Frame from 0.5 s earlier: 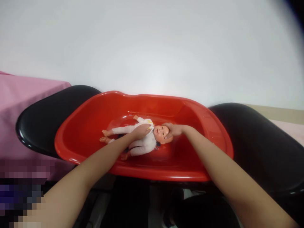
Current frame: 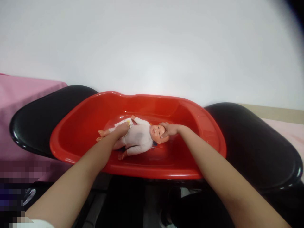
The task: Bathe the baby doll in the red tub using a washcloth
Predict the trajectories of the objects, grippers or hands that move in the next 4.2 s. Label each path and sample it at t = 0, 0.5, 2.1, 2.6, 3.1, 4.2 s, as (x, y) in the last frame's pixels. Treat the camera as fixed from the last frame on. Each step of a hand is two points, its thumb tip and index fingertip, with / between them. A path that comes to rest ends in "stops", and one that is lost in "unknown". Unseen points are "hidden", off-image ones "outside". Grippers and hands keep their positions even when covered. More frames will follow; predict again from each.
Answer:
white washcloth with yellow print: (130, 125) (116, 124) hidden hidden (124, 132) (123, 130)

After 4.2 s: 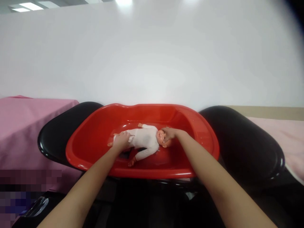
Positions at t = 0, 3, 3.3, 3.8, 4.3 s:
white washcloth with yellow print: (126, 138) (146, 136) (138, 136) (131, 132) (148, 137)
left hand: (131, 141)/(129, 137) (142, 144)/(148, 137) (133, 143)/(136, 134) (127, 135)/(127, 133) (154, 146)/(156, 144)

